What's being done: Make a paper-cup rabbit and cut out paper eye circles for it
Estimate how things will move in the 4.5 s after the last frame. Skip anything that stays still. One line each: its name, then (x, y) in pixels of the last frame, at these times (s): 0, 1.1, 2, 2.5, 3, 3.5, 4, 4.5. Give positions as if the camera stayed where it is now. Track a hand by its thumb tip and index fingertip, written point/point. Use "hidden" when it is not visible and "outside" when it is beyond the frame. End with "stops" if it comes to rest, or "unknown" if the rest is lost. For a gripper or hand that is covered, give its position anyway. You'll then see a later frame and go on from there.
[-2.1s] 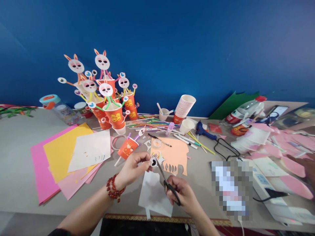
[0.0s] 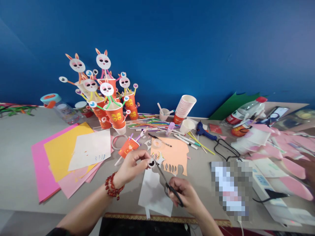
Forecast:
left hand: (151, 160)/(150, 166) (155, 163)/(153, 171) (156, 166)/(152, 173) (155, 166)/(152, 173) (154, 165)/(152, 171) (154, 164)/(151, 171) (152, 164)/(150, 170) (152, 163)/(150, 169)

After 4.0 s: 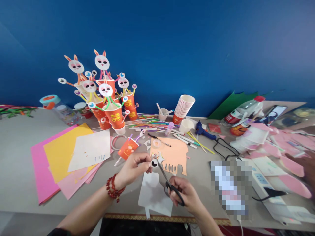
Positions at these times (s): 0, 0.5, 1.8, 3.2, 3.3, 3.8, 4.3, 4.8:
black-handled scissors: (169, 184) (169, 185) (170, 186) (177, 173) (177, 173) (177, 173) (178, 172) (187, 170)
small paper eye circle: (154, 163) (153, 163) (153, 164) (154, 152) (154, 153) hidden hidden hidden
white paper piece with a black eye: (160, 158) (160, 158) (160, 158) (160, 158) (160, 158) (160, 158) (162, 168) (175, 168)
left hand: (152, 164)/(149, 169) (151, 163)/(149, 169) (150, 162)/(149, 168) (152, 151)/(150, 152) (152, 151)/(150, 151) (162, 158)/(162, 159) (161, 160)/(163, 161) (163, 164)/(163, 164)
right hand: (170, 192)/(174, 193) (169, 192)/(174, 193) (169, 193)/(176, 195) (174, 177)/(180, 182) (174, 177)/(181, 182) (174, 177)/(181, 182) (175, 176)/(181, 181) (185, 173)/(183, 177)

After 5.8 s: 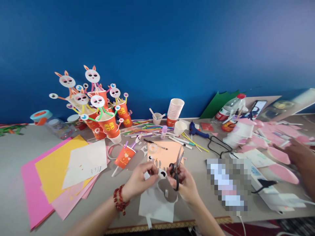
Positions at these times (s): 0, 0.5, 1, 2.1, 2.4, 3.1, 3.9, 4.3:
black-handled scissors: (176, 170) (170, 179) (165, 185) (164, 184) (164, 184) (165, 184) (167, 186) (167, 185)
white paper piece with a black eye: (160, 174) (154, 167) (154, 169) stops
left hand: (157, 175)/(156, 177) (152, 168)/(149, 173) (153, 170)/(150, 175) stops
right hand: (166, 176)/(170, 172) (170, 183)/(168, 186) (164, 191)/(164, 193) (163, 189)/(163, 191) (164, 189)/(163, 192) (164, 189)/(163, 193) (166, 190)/(165, 195) (168, 190)/(169, 196)

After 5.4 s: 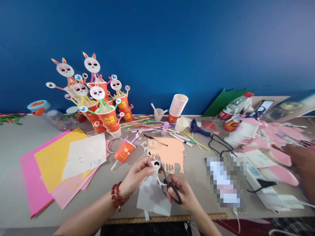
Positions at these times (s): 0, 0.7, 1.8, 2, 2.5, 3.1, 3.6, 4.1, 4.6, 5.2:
black-handled scissors: (168, 182) (169, 182) (171, 185) (171, 185) (174, 185) (182, 163) (183, 166) (181, 166) (169, 184) (168, 185)
white paper piece with a black eye: (156, 167) (156, 168) (156, 170) (156, 171) (159, 171) (166, 176) (166, 174) (161, 171) (156, 163) (155, 164)
left hand: (156, 168)/(152, 169) (156, 169)/(152, 170) (157, 171)/(151, 173) (157, 171)/(151, 173) (160, 171)/(153, 171) (163, 175)/(161, 174) (159, 158)/(162, 155) (160, 170)/(161, 175) (154, 162)/(157, 159) (154, 163)/(158, 162)
right hand: (167, 187)/(172, 189) (168, 188)/(173, 191) (172, 194)/(176, 193) (173, 194)/(176, 193) (174, 194)/(181, 193) (173, 172)/(173, 167) (174, 173)/(175, 168) (168, 173)/(171, 169) (170, 191)/(168, 191) (169, 192)/(167, 192)

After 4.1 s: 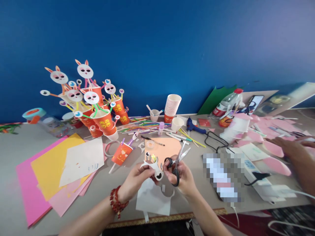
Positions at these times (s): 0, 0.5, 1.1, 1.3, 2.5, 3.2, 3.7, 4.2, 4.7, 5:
black-handled scissors: (176, 164) (165, 182) (164, 183) (165, 183) (165, 182) (168, 183) (170, 185) stops
white paper piece with a black eye: (157, 170) (152, 162) (151, 164) (152, 165) (151, 164) (152, 165) stops
left hand: (156, 170)/(157, 174) (149, 162)/(153, 159) (150, 162)/(153, 162) (151, 163)/(154, 163) (150, 163)/(153, 162) (151, 164)/(150, 160) (152, 165)/(152, 166) (153, 165)/(153, 162) (155, 164)/(157, 167) (156, 165)/(156, 164)
right hand: (164, 171)/(167, 167) (165, 189)/(165, 189) (165, 190)/(165, 191) (165, 190)/(165, 191) (165, 189)/(166, 192) (169, 193)/(174, 191) (171, 196)/(175, 192) (172, 194)/(176, 192) (174, 195)/(178, 192) (175, 196)/(180, 191)

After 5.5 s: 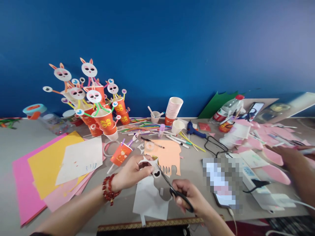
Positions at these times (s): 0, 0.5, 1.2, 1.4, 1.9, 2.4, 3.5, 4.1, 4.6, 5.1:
left hand: (153, 168)/(154, 165) (156, 169)/(155, 163) (156, 169)/(155, 167) (155, 168)/(155, 166) (154, 168)/(152, 172) (155, 166)/(151, 171) (155, 164)/(155, 171) (156, 168)/(156, 177) stops
right hand: (176, 201)/(180, 196) (177, 202)/(177, 199) (176, 203)/(179, 198) (176, 202)/(179, 197) (176, 204)/(182, 197) (175, 202)/(181, 198) (164, 196)/(178, 194) (172, 198)/(175, 196) (172, 197)/(175, 197) (173, 199)/(178, 198)

